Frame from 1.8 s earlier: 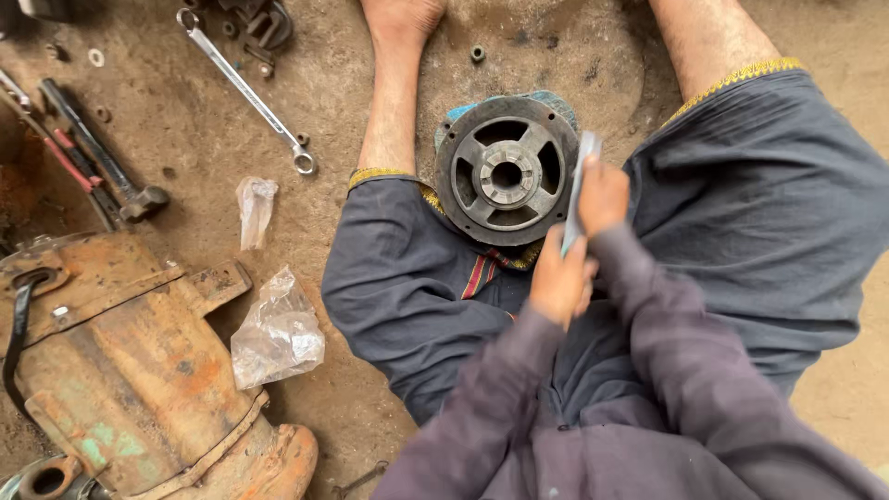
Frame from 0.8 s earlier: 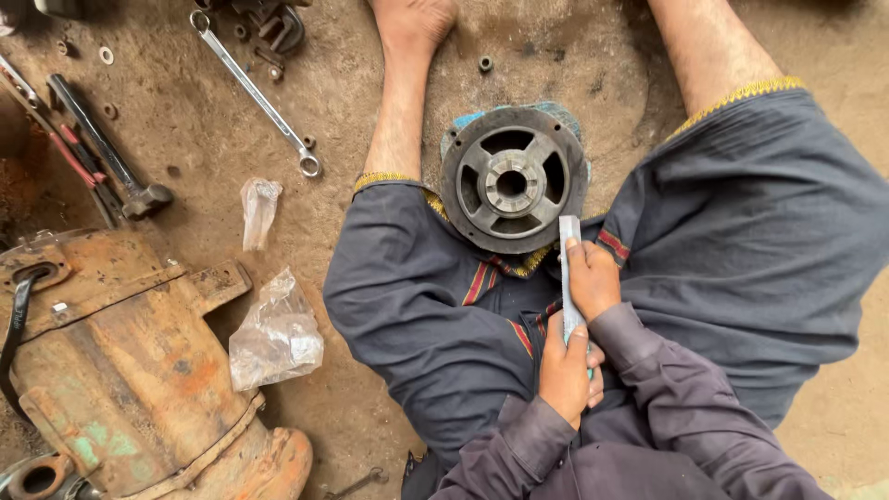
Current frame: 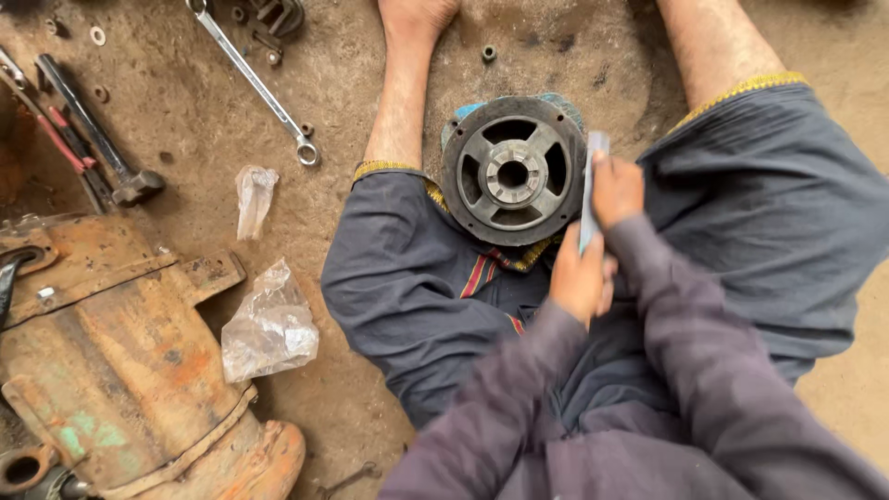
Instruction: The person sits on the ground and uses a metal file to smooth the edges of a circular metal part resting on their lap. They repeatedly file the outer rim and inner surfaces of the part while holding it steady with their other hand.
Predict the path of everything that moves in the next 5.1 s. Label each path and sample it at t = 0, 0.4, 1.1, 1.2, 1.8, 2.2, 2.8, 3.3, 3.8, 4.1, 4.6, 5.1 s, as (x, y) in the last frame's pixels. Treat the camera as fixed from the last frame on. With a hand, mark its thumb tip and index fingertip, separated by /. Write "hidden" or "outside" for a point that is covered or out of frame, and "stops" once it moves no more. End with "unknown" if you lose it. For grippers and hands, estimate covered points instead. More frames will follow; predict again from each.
flat metal file with green handle: (589, 222) (577, 250) (585, 249) (586, 272) (584, 264) (582, 252) (585, 270) (620, 211) (586, 251) (598, 296) (611, 267) (590, 240)
left hand: (601, 247)/(607, 239) (586, 282)/(590, 265) (595, 281)/(601, 272) (594, 286)/(598, 273) (594, 288)/(599, 277) (590, 282)/(595, 275) (592, 279)/(599, 270) (626, 271)/(621, 246) (597, 283)/(604, 268) (612, 316)/(618, 294) (622, 300)/(628, 286) (592, 279)/(604, 276)
right hand: (601, 170)/(602, 187) (586, 204)/(586, 212) (591, 191)/(590, 210) (583, 201)/(586, 213) (589, 198)/(585, 216) (587, 195)/(591, 213) (582, 188)/(583, 198) (627, 132)/(620, 157) (595, 181)/(599, 194) (602, 218)/(600, 234) (602, 204)/(605, 222) (584, 188)/(595, 205)

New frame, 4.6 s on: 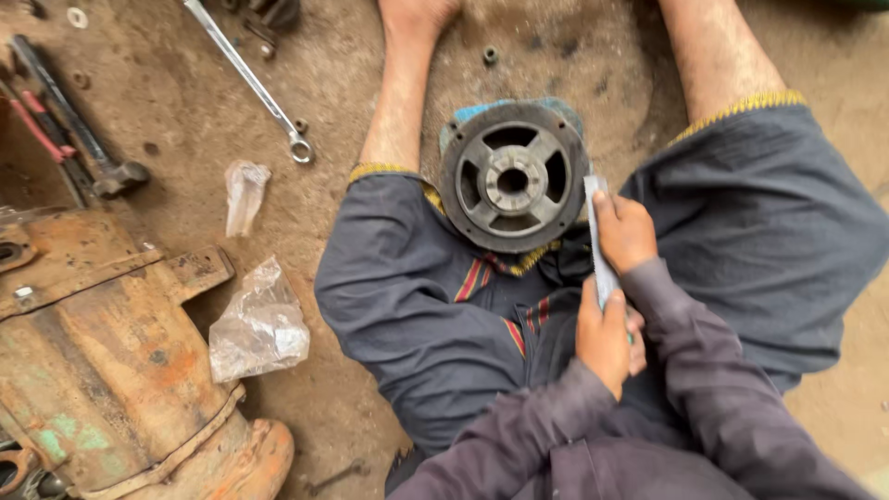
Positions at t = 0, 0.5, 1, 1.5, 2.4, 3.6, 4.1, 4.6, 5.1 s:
flat metal file with green handle: (604, 271) (585, 244) (584, 243) (629, 223) (520, 100) (594, 261) (564, 270) (588, 256) (588, 259)
round spoked metal housing: (513, 179) (513, 179) (513, 179) (513, 179) (510, 169) (547, 185) stops
left hand: (615, 305)/(621, 291) (586, 283)/(598, 280) (591, 263)/(605, 265) (636, 254)/(635, 227) (490, 228)/(471, 217) (590, 288)/(599, 289) (556, 298)/(566, 300) (585, 278)/(590, 287) (583, 290)/(595, 296)
right hand: (598, 207)/(600, 225) (581, 190)/(590, 207) (585, 176)/(593, 190) (641, 129)/(636, 147) (508, 113)/(527, 85) (603, 215)/(628, 195) (582, 218)/(596, 210) (610, 185)/(633, 179) (605, 201)/(625, 200)

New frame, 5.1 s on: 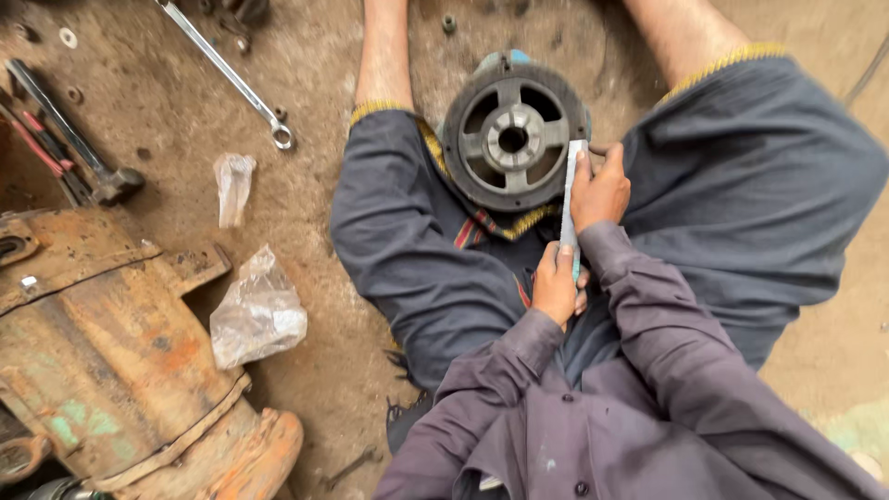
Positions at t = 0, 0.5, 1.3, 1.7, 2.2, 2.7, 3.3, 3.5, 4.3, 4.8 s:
flat metal file with green handle: (569, 219) (558, 252) (543, 252) (549, 251) (553, 233) (557, 225) (566, 242) (560, 235) (569, 221) (572, 232)
left hand: (568, 249)/(581, 255) (551, 278)/(568, 287) (537, 283)/(552, 290) (537, 274)/(553, 291) (538, 260)/(549, 279) (547, 258)/(556, 270) (559, 269)/(578, 283) (554, 263)/(569, 278) (562, 251)/(582, 264) (566, 245)/(586, 256)
right hand: (578, 161)/(599, 159) (572, 190)/(588, 183) (551, 192)/(565, 191) (562, 188)/(575, 189) (576, 173)/(586, 176) (579, 172)/(596, 175) (574, 179)/(594, 174) (575, 171)/(594, 170) (580, 149)/(600, 153) (582, 148)/(603, 150)

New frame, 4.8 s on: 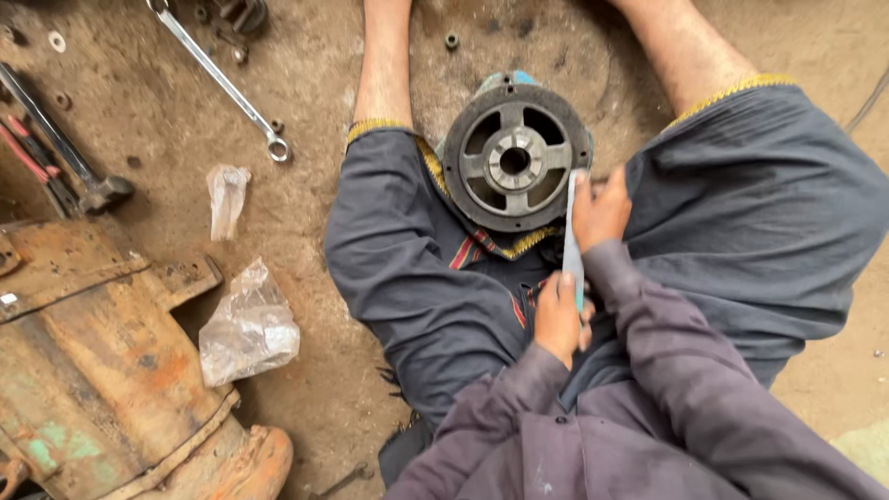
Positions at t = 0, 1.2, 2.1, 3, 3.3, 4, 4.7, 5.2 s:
flat metal file with green handle: (571, 250) (542, 241) (548, 232) (541, 248) (546, 243) (547, 237) (561, 259) (576, 254)
left hand: (565, 264)/(585, 275) (530, 270)/(538, 286) (537, 268)/(548, 278) (528, 270)/(542, 280) (531, 263)/(546, 273) (535, 264)/(542, 268) (559, 284)/(572, 289) (577, 281)/(591, 287)
right hand: (582, 166)/(603, 169) (556, 204)/(554, 214) (560, 192)/(561, 201) (555, 197)/(541, 206) (559, 184)/(550, 199) (553, 187)/(542, 196) (568, 205)/(568, 202) (582, 193)/(585, 196)

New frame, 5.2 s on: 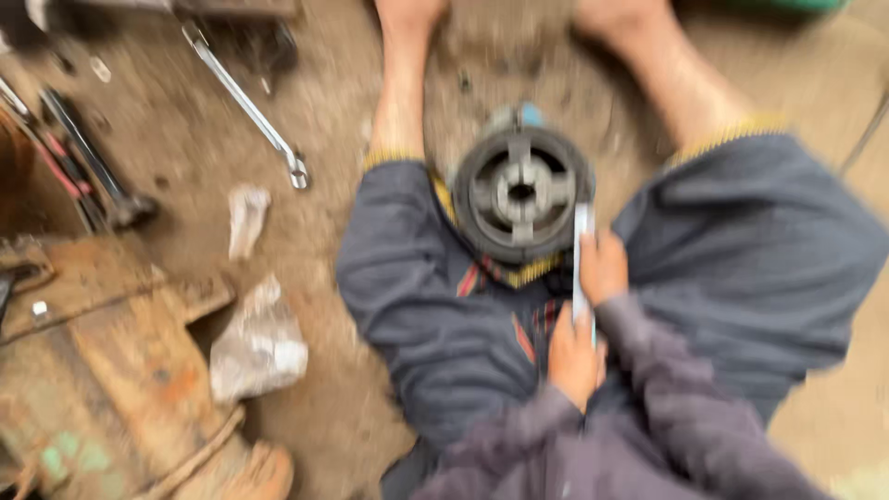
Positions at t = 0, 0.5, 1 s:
flat metal file with green handle: (581, 282) (587, 251) (592, 273)
left hand: (581, 308)/(595, 315) (593, 287)/(604, 293) (597, 298)/(606, 308)

